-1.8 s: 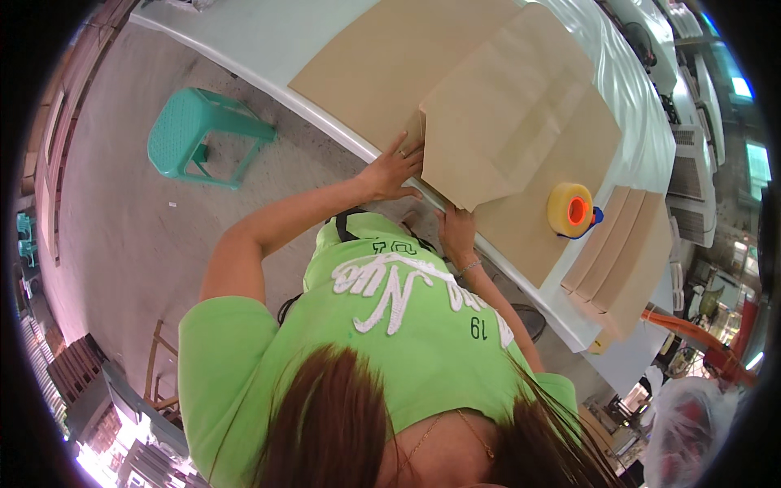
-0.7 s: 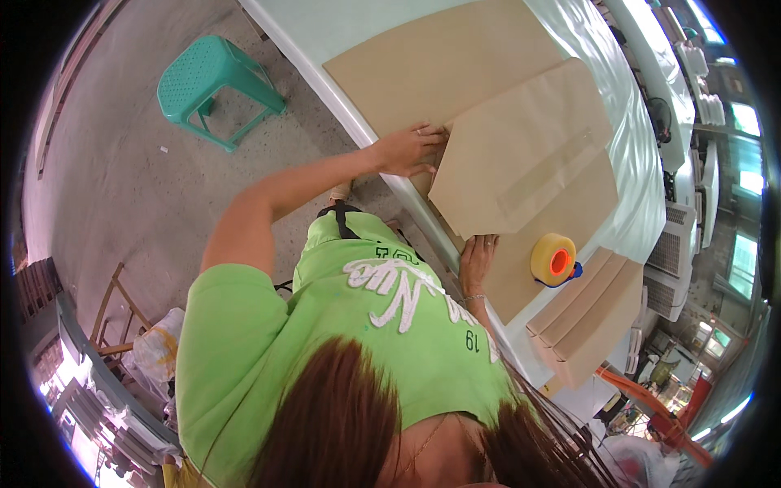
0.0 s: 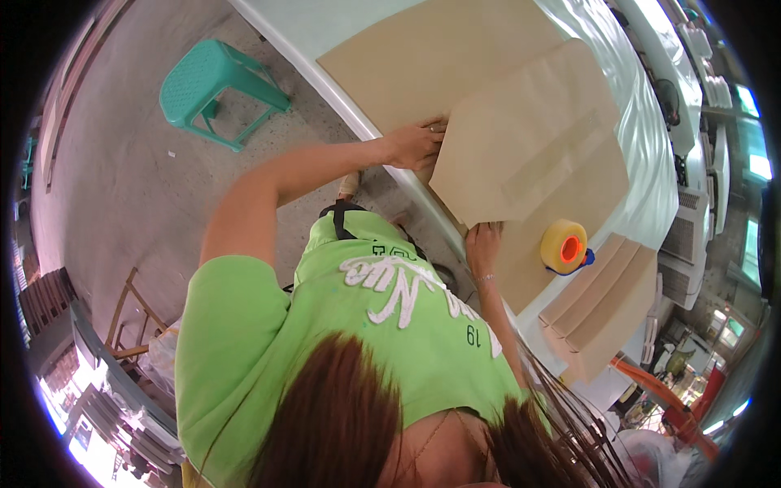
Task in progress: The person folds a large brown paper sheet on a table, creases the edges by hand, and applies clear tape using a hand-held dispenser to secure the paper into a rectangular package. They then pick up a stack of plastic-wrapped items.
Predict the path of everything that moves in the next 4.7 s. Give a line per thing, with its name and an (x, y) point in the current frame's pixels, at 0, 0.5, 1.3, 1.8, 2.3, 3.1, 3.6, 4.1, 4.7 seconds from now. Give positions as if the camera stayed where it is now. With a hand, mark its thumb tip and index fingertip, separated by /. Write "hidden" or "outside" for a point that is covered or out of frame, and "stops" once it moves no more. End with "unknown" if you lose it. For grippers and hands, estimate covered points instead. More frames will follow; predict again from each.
brown paper-wrapped package: (525, 132) (525, 131) (525, 131) (529, 131) (526, 133) (537, 120) stops
left hand: (439, 160)/(459, 146) (438, 165)/(455, 145) (432, 166)/(444, 139) (423, 191)/(443, 148) (413, 216)/(429, 178) (458, 99)/(449, 117) (455, 131)/(449, 135) (442, 174)/(435, 173) (442, 174)/(432, 176)
right hand: (473, 222)/(478, 214) (456, 204)/(462, 189) (469, 215)/(474, 203) (461, 219)/(474, 207) (431, 220)/(443, 209) (525, 207)/(507, 205) (510, 206)/(493, 203) (486, 211)/(476, 212) (470, 211)/(463, 221)

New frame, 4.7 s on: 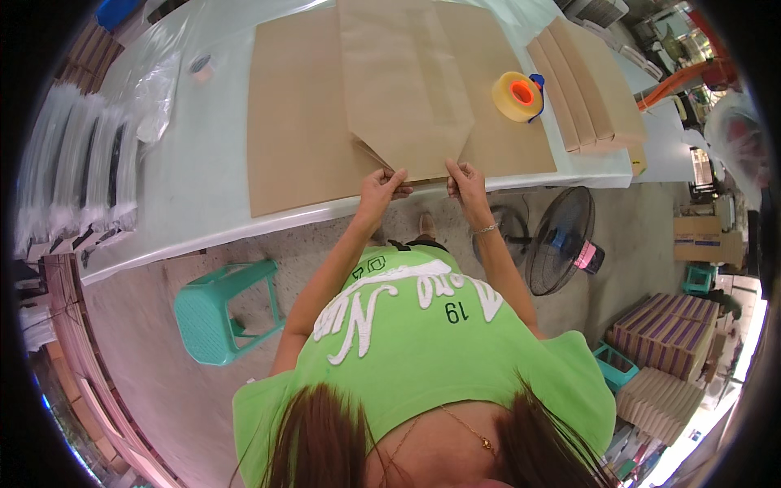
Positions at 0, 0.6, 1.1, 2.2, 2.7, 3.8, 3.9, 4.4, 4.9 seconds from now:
brown paper-wrapped package: (400, 63) (401, 67) (398, 67) (395, 94) (396, 69) (398, 57) stops
left hand: (403, 168)/(400, 177) (406, 168)/(404, 179) (393, 162)/(395, 170) (361, 21)/(355, 15) (395, 72)/(391, 49) (407, 143)/(409, 102) (409, 143)/(408, 101) (418, 145)/(411, 101) (418, 141)/(414, 99)
right hand: (446, 162)/(451, 172) (447, 163)/(455, 179) (441, 170)/(449, 187) (389, 16)/(387, 16) (397, 59)/(390, 41) (432, 145)/(417, 99) (431, 145)/(417, 100) (448, 147)/(433, 103) (420, 141)/(415, 90)

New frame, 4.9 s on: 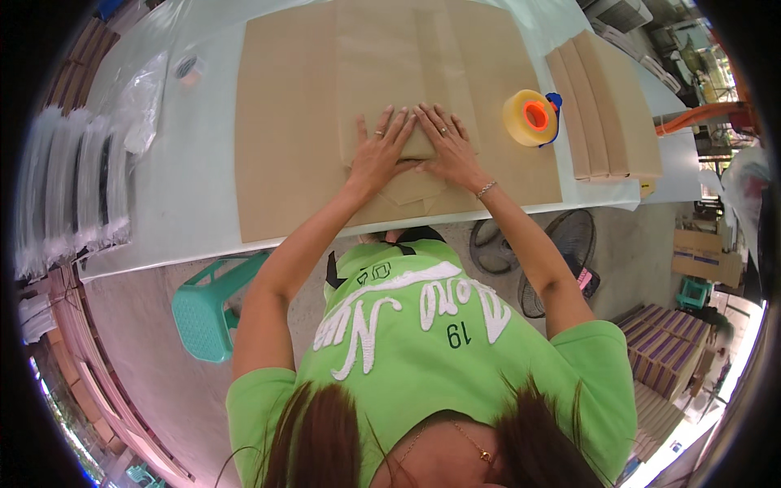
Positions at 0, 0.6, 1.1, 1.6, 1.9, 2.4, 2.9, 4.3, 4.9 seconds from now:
left hand: (417, 164)/(414, 119) (374, 173)/(379, 121) (408, 183)/(429, 170) (403, 175)/(428, 166) (362, 182)/(382, 168) (390, 215)/(399, 167) (397, 215)/(407, 177) (397, 166)/(389, 161) (406, 148)/(397, 148)
right hand: (419, 164)/(416, 109) (425, 167)/(414, 116) (430, 161)/(415, 116) (433, 161)/(403, 123) (434, 160)/(402, 122) (437, 159)/(402, 123) (436, 157)/(401, 124) (430, 162)/(433, 153) (467, 177)/(461, 139)

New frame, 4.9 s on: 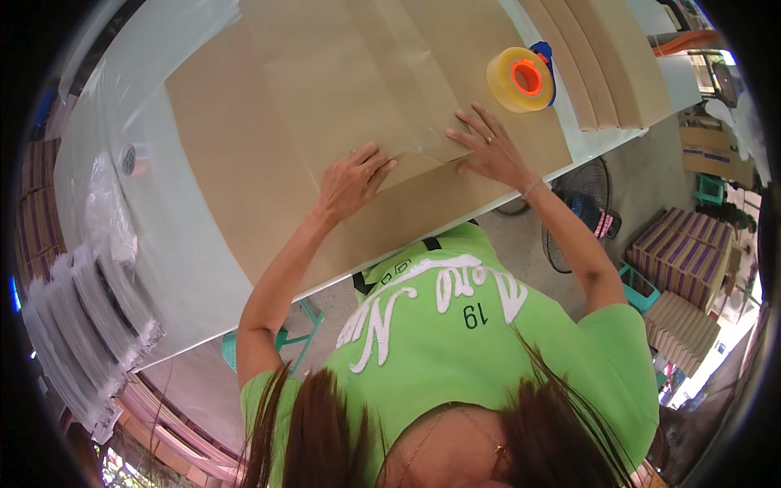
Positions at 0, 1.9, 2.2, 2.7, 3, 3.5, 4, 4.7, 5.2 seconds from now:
brown paper-wrapped package: (360, 85) (347, 86) (349, 82) (360, 88) (355, 84) (360, 90) (368, 100) (356, 98) (349, 106)
blue and orange tape dispenser: (522, 78) (522, 78) (522, 78) (522, 78) (522, 78) (522, 78) (508, 63) (444, 170) (418, 198)
left hand: (391, 165)/(381, 165) (343, 193)/(348, 181) (367, 177)/(353, 167) (418, 187)/(398, 154) (416, 183)/(396, 150) (422, 172)/(394, 146) (405, 171)/(380, 150) (398, 185)/(381, 148) (394, 177)/(368, 161)
right hand: (466, 163)/(449, 129) (401, 153)/(408, 146) (398, 150)/(407, 142) (396, 148)/(400, 130) (401, 137)/(406, 114) (548, 69)/(570, 58) (510, 63)/(515, 45) (435, 116)/(396, 92) (436, 148)/(403, 148)

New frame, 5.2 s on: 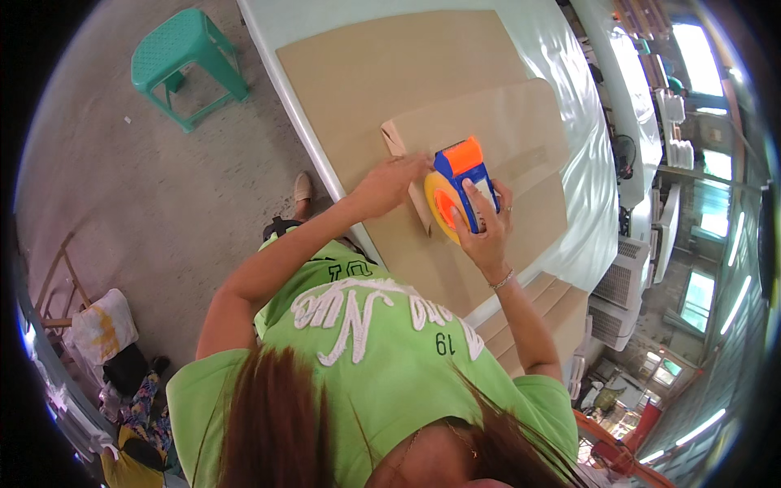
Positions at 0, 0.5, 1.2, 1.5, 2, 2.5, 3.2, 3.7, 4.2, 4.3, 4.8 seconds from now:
brown paper-wrapped package: (482, 146) (484, 141) (484, 141) (484, 141) (484, 141) (493, 143) (508, 186) (497, 188) (498, 194) (500, 191) (499, 199)
blue and orange tape dispenser: (459, 189) (456, 186) (451, 171) (450, 171) (445, 175) (439, 176) (443, 171) (473, 238) (475, 248) (480, 261) (474, 275)
left hand: (411, 181)/(427, 159) (455, 134)/(454, 147) (434, 122)/(427, 126) (414, 102)/(407, 104) (410, 111)/(402, 111) (385, 93)/(381, 88) (407, 159)/(384, 137) (411, 157)/(388, 136) (424, 179)/(400, 155) (420, 171)/(397, 150) (420, 173)/(395, 152)
right hand: (455, 211)/(465, 183) (454, 209)/(464, 180) (443, 193)/(453, 158) (444, 185)/(451, 154) (431, 160)/(433, 144) (422, 147)/(415, 129) (420, 144)/(422, 136) (457, 211)/(448, 194) (462, 227)/(458, 206) (469, 243)/(465, 222) (468, 278)/(469, 252)

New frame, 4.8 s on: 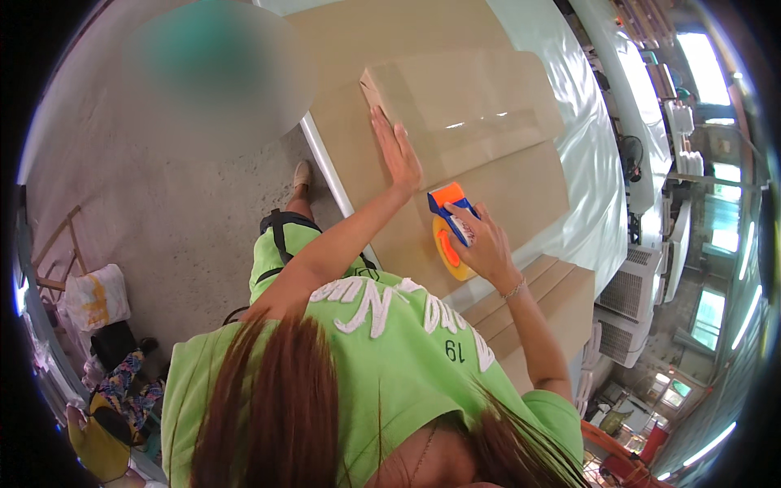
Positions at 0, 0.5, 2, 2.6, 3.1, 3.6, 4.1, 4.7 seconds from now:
brown paper-wrapped package: (464, 112) (467, 113) (484, 90) outside outside (451, 36) (456, 44) (462, 44)
blue and orange tape dispenser: (455, 228) (484, 253) (491, 245) stops
left hand: (397, 123)/(376, 107) (409, 121)/(384, 103) (435, 89)/(437, 86) outside outside (421, 26)/(433, 35) (331, 53)/(379, 52) (352, 73)/(395, 61)
right hand: (451, 237)/(451, 206) (473, 220)/(474, 222) (466, 182)/(469, 181) (469, 111)/(476, 110) (432, 58)/(451, 73) (457, 122)/(473, 137) (406, 186)/(444, 145) (391, 147)/(427, 118)

